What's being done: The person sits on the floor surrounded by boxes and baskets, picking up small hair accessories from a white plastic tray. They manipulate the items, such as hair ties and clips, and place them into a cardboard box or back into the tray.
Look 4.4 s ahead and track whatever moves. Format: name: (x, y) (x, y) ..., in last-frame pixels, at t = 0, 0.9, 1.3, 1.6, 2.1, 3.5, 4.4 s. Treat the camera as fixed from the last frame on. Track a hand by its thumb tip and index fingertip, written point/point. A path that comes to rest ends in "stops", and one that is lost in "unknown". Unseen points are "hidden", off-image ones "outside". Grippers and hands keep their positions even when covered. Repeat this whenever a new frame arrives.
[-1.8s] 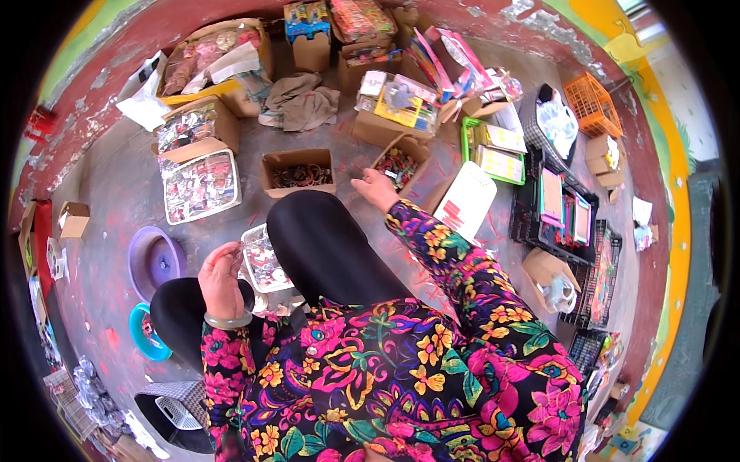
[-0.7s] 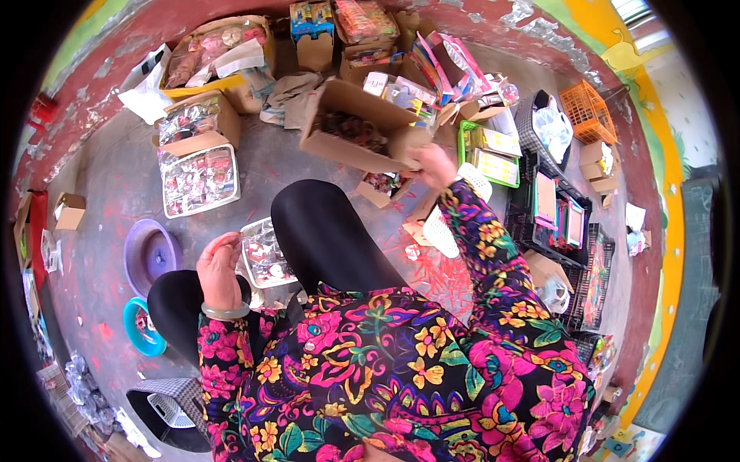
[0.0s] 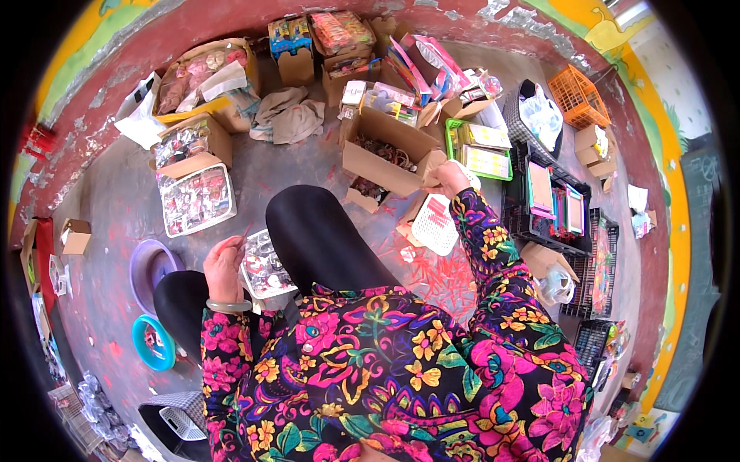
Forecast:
open brown cardboard box of hair ties: (388, 152) (394, 172) stops
dark looped hair tie: hidden hidden hidden hidden (414, 176) (420, 157) (283, 173)
small clear plastic bag with red strip: (243, 243) (246, 245) (249, 246) (248, 246) (248, 245) (260, 279) (270, 267)
right hand: (430, 171)/(429, 167) (388, 149)/(389, 149) (387, 157)/(391, 156) (399, 169)/(406, 166) (408, 162)/(411, 165) (422, 150)/(419, 151) (292, 171)/(291, 169)

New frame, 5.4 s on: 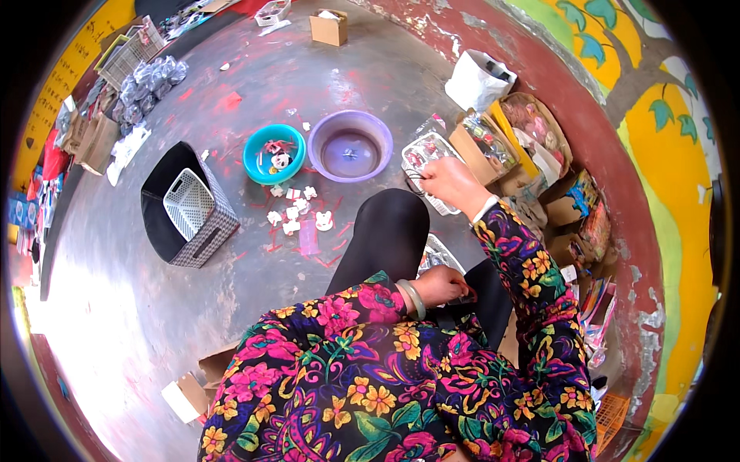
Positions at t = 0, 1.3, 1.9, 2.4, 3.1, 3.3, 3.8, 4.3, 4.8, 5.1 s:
gray knotted hair tie with beads: hidden hidden hidden hidden (547, 337) (550, 338) (529, 316) (485, 306) stops
small clear plastic bag with red strip: (465, 291) (459, 292) (449, 287) (454, 289) (462, 293) (466, 294) (477, 285) (463, 294) (472, 307) (475, 307)
left hand: (462, 291)/(463, 292) (455, 286)/(463, 289) (445, 280)/(452, 282) (450, 284)/(458, 287) (458, 286)/(465, 290) (462, 286)/(470, 290) (475, 286)/(482, 288) (463, 292)/(471, 295) (467, 307)/(472, 304) (472, 313)/(477, 307)
right hand: (423, 182)/(429, 184) (563, 362)/(560, 360) (513, 327)/(512, 325) (525, 333)/(526, 333) (551, 338)/(546, 339) (555, 337)/(550, 340) (541, 318)/(540, 314) (493, 309)/(490, 303) stops

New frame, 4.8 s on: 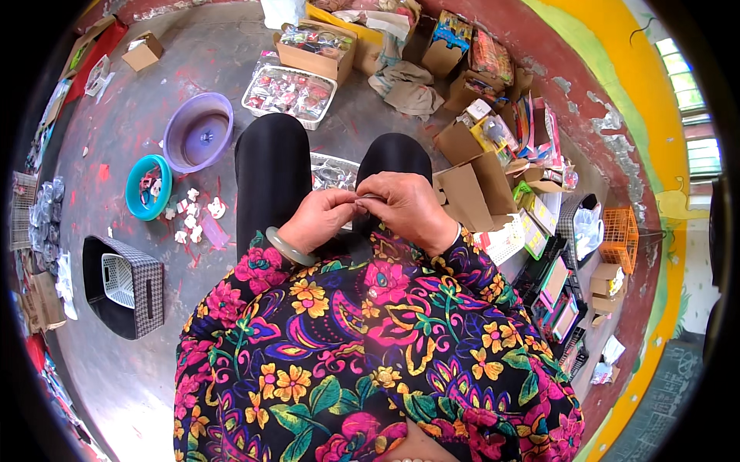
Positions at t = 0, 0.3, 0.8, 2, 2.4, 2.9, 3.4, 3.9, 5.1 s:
gray knotted hair tie with beads: (365, 201) (371, 198) (365, 201) (348, 184) (352, 185) (349, 192) (350, 194) hidden (366, 172)
small clear plastic bag with red strip: (357, 207) (360, 205) (357, 204) (348, 192) (351, 194) (348, 197) (348, 199) (347, 198) (364, 165)
left hand: (355, 210)/(363, 203) (361, 214)/(368, 202) (360, 210)/(367, 202) (350, 198)/(359, 190) (352, 199)/(359, 186) (354, 202)/(358, 183) (351, 196)/(358, 183) (339, 180)/(356, 179) (305, 135)/(329, 134)
right hand: (366, 199)/(365, 194) (373, 199)/(370, 194) (364, 202)/(366, 197) (358, 188)/(348, 172) (376, 179)/(372, 168) (372, 190)/(375, 186) (365, 188)/(358, 182) (363, 187)/(356, 186) (393, 158)/(385, 163)

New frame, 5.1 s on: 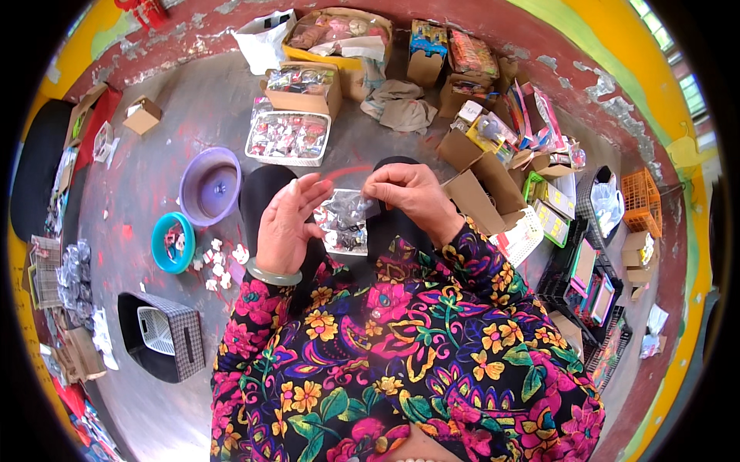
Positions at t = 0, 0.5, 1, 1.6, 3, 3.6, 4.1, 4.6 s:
small clear plastic bag with red strip: (348, 201) (347, 188) (359, 197) (347, 209) (353, 223) (351, 225) (352, 226) (356, 222)
left hand: (291, 186)/(315, 178) (341, 211)/(345, 199) (351, 217)/(353, 202) (327, 191)/(338, 186) (352, 220)/(360, 212) (351, 222)/(358, 211) (352, 223)/(360, 212) (351, 214)/(362, 207)
right hand: (372, 190)/(367, 195) (365, 177)/(360, 183) (368, 180)/(360, 184) (361, 191)/(351, 198) (361, 216)/(358, 211) (358, 218)/(356, 211) (360, 216)/(359, 213) (362, 210)/(360, 207)

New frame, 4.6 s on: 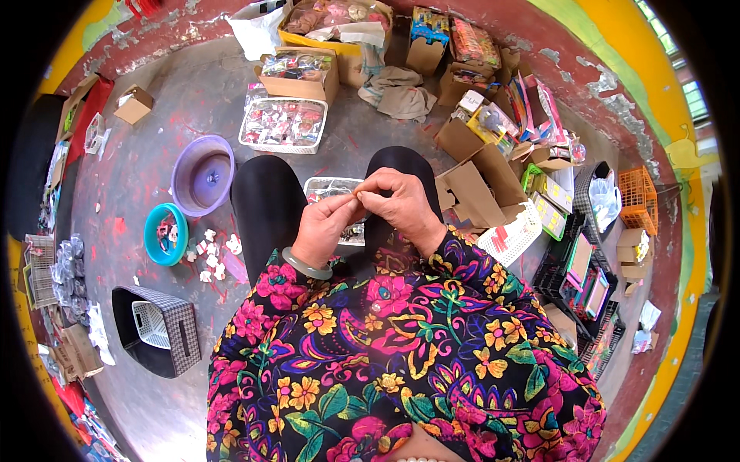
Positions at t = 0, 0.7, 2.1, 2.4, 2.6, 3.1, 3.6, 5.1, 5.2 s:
small clear plastic bag with red strip: (357, 210) (356, 212) (361, 207) (369, 207) (364, 208) (362, 210) (372, 207) (368, 216) (368, 216)
left hand: (352, 202)/(363, 195) (350, 199)/(352, 187) (321, 195)/(333, 193) (327, 194)/(340, 193) (322, 195)/(335, 194) (323, 196)/(336, 195) (338, 191)/(351, 190) (343, 196)/(358, 193) (343, 196)/(358, 194)
right hand: (363, 197)/(361, 194) (363, 198)/(366, 191) (504, 309)/(503, 305) (507, 300)/(505, 308) (521, 294)/(508, 302) (528, 293)/(514, 303) (524, 233)/(515, 232) (381, 194)/(371, 187) (382, 194)/(371, 189)

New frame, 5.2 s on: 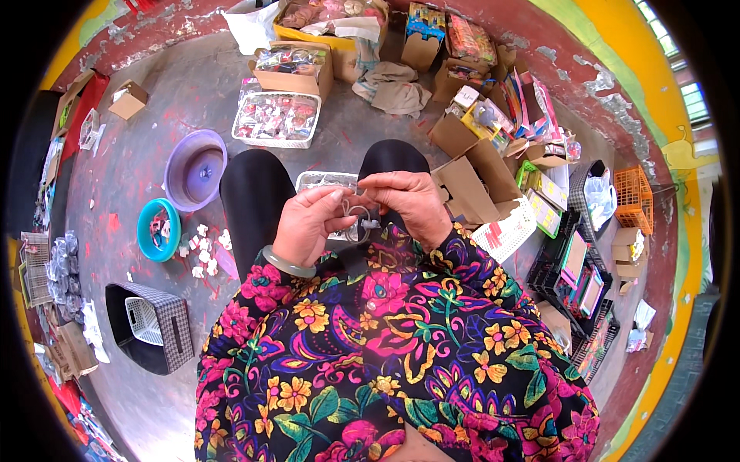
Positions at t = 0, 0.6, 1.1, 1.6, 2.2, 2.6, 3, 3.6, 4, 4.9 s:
gray knotted hair tie with beads: (360, 216) (359, 216) (354, 208) (356, 215) (338, 192) (336, 201) hidden hidden hidden hidden
small clear plastic bag with red strip: (360, 214) (359, 214) (353, 203) (356, 213) (333, 192) (333, 201) (344, 200) hidden hidden hidden
left hand: (335, 193)/(350, 190) (329, 190)/(346, 188) (332, 191)/(343, 187) (335, 195)/(347, 195) (281, 169)/(289, 159) (280, 180)/(287, 173) (288, 179)/(295, 172) (298, 179)/(305, 176) (301, 182)/(307, 181) (305, 186)/(310, 186)
right hand: (374, 191)/(363, 185) (374, 194)/(364, 194) (368, 187)/(361, 177) (371, 198)/(368, 198) (340, 175)/(339, 171) (346, 189)/(340, 188) (347, 160)/(341, 155) (525, 230)/(523, 229) (494, 224)/(501, 231) (489, 228)/(493, 224)

